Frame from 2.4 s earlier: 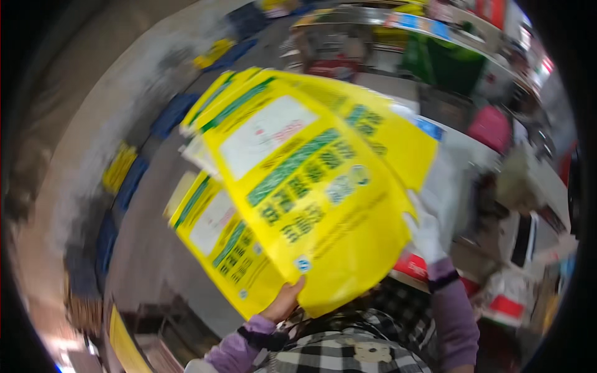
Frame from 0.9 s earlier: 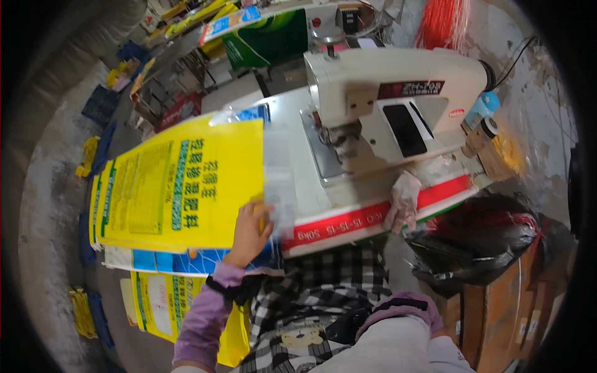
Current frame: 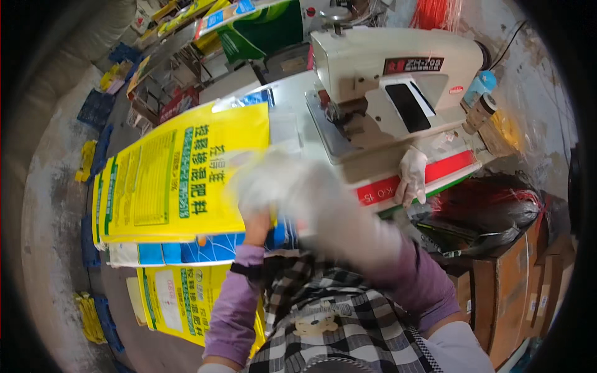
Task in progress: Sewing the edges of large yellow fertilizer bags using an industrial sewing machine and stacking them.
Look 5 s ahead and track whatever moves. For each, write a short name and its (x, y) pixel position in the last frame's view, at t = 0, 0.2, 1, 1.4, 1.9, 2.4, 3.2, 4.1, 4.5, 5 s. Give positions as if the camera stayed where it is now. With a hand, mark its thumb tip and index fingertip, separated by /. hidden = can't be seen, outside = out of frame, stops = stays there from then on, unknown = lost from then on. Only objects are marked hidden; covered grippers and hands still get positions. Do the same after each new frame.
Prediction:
yellow fertilizer bag: (187, 177) (187, 177) (179, 180) (185, 177) (185, 179) (179, 175) (188, 202) (185, 217) (238, 172) (292, 154)
left hand: (268, 190)/(270, 185) (275, 208)/(278, 199) (278, 196)/(280, 191) (220, 188)/(223, 184) (257, 200)/(256, 191) (247, 205)/(248, 216) (228, 290)/(226, 283) (194, 302)/(187, 291) (243, 115)/(255, 107) (297, 132)/(310, 132)
right hand: (279, 211)/(259, 197) (316, 169)/(299, 171) (292, 196)/(289, 198) (295, 184)/(297, 188) (264, 217)/(271, 201) (267, 231)/(257, 218) (257, 201)/(256, 191) (242, 225)/(228, 220) (336, 197)/(331, 189) (370, 217)/(366, 204)

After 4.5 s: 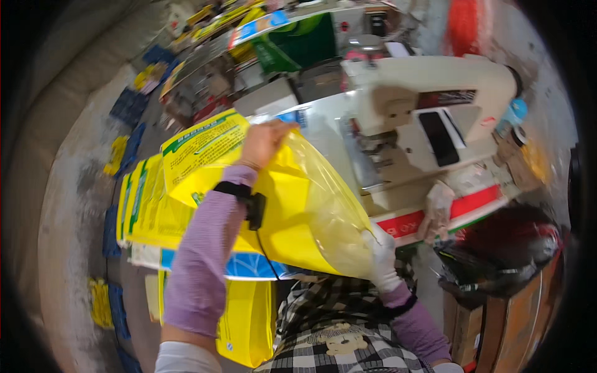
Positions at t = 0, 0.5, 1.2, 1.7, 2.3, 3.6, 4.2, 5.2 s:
yellow fertilizer bag: (266, 200) (313, 188) (283, 180) (311, 169) (318, 183) (294, 176) (267, 168) (258, 140)
left hand: (274, 139)/(286, 132) (328, 158)/(341, 159) (349, 267)/(342, 272) (359, 248)/(367, 247) (335, 281)/(332, 274) (372, 292)/(382, 285) (144, 197)/(144, 192) (191, 204)/(198, 189)
right hand: (360, 230)/(356, 221) (391, 251)/(389, 238) (351, 211)/(340, 205) (350, 254)/(359, 231) (357, 260)/(366, 236) (350, 197)/(355, 200) (336, 248)/(350, 241) (293, 181)/(308, 196)

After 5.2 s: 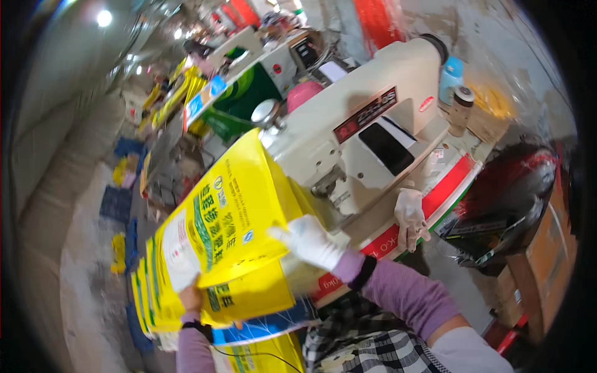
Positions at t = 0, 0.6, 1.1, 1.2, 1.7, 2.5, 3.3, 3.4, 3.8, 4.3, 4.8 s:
yellow fertilizer bag: (229, 219) (216, 290) (232, 296) (235, 292) (221, 299) (270, 252) (257, 248) (256, 239) (240, 221) (236, 227) (231, 243)
left hand: (197, 288)/(197, 273) (283, 368)/(267, 344) (252, 264)/(240, 252) (254, 267)/(242, 252) (273, 320)/(283, 309) (280, 157)/(281, 173) (311, 207)/(310, 185) (321, 218)/(320, 202) (304, 264)/(290, 255) (310, 255)/(301, 234) (215, 303)/(185, 282)
right hand: (261, 251)/(282, 257) (281, 335)/(275, 330) (304, 263)/(309, 259) (316, 247)/(318, 249) (314, 250)/(301, 246) (316, 323)/(318, 319) (369, 290)/(370, 287) (356, 279)/(356, 273) (334, 257)/(341, 250) (336, 245)/(344, 238) (286, 291)/(284, 281)

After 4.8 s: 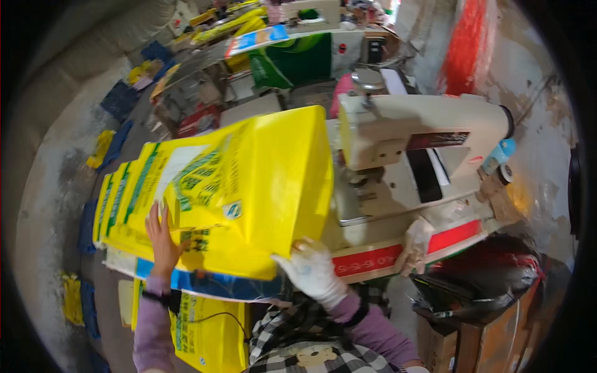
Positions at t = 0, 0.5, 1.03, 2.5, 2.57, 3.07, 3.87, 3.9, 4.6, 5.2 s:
yellow fertilizer bag: (233, 186) (204, 236) (192, 263) (162, 336) (173, 331) (178, 324) stops
yellow fertilizer bag: (205, 247) (205, 247) (205, 247) (205, 247) (205, 247) (205, 247) (192, 210) (192, 211) (191, 212) (197, 214)
left hand: (186, 241)/(165, 206) (120, 258)/(129, 241) (203, 219)/(192, 201) outside outside (216, 316)/(205, 306) (275, 262)/(276, 258) (276, 266)/(277, 261) (256, 246)/(257, 238) (258, 253)/(261, 262)
right hand: (277, 263)/(279, 251) (265, 307)/(267, 258) (289, 273)/(290, 261) (240, 302)/(228, 293) (250, 295)/(242, 286) (260, 334)/(261, 328) (284, 246)/(283, 242) (285, 247)/(283, 246) (263, 263)/(272, 251) (267, 278)/(259, 269)

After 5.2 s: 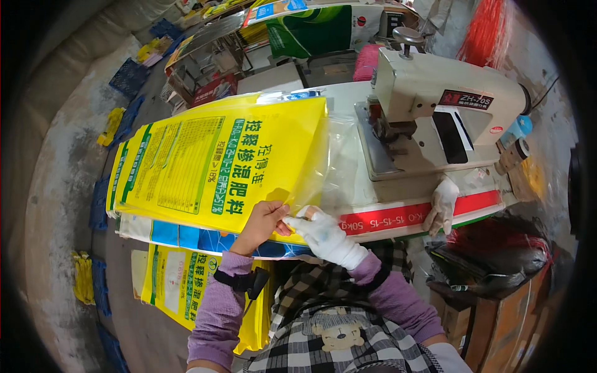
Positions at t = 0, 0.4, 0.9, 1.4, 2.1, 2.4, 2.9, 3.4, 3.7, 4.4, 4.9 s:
yellow fertilizer bag: (224, 168) (225, 175) (221, 192) (222, 197) (216, 208) (213, 211) (213, 210) (298, 185) (289, 181) (294, 130) (278, 163)
left hand: (290, 205)/(292, 216) (273, 236)/(261, 240) (229, 296)/(225, 290) (228, 289)/(220, 291) (217, 305)/(207, 305) (226, 322)/(227, 310) (184, 110)/(191, 100) (358, 132)/(368, 134) (340, 139)/(355, 140) (313, 174)/(308, 176) (366, 257)/(366, 256)
right hand: (299, 231)/(292, 221) (284, 233)/(281, 224) (316, 182)/(329, 167) (324, 197)/(319, 187) (322, 216)/(328, 216) (321, 210)/(321, 202) (272, 237)/(261, 219) (400, 238)/(404, 224) (393, 245)/(392, 230) (376, 176)/(375, 162) (358, 218)/(355, 213)

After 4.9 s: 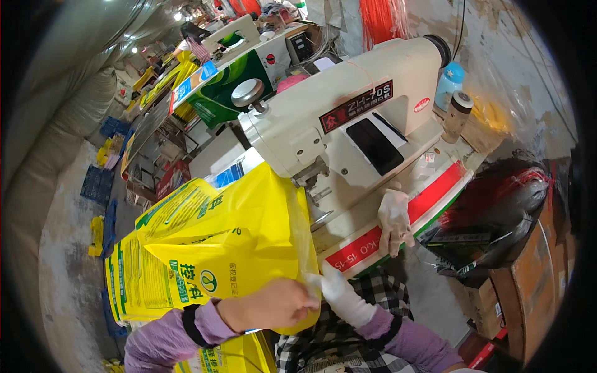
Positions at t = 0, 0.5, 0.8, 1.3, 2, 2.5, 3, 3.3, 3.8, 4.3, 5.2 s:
yellow fertilizer bag: (233, 242) (241, 245) (260, 238) (227, 232) (213, 231) (222, 232) (223, 252) (218, 251) (225, 225) (182, 264) outside
left hand: (312, 317)/(315, 314) (318, 331)/(316, 328) (273, 221)/(271, 218) (308, 313)/(293, 300) (270, 297)/(282, 272) (102, 270)/(101, 259) (274, 207)/(276, 199) (310, 239)/(303, 213) (186, 284)/(187, 262) (161, 319)/(147, 300) outside
right hand: (308, 274)/(308, 267) (326, 293)/(326, 270) (340, 280)/(336, 250) (315, 242)/(318, 217) (307, 244)/(307, 242) (295, 284)/(298, 281) (320, 305)/(332, 310) (320, 313)/(331, 315) (308, 269)/(320, 270) (248, 321)/(265, 314) (238, 338)/(227, 335)

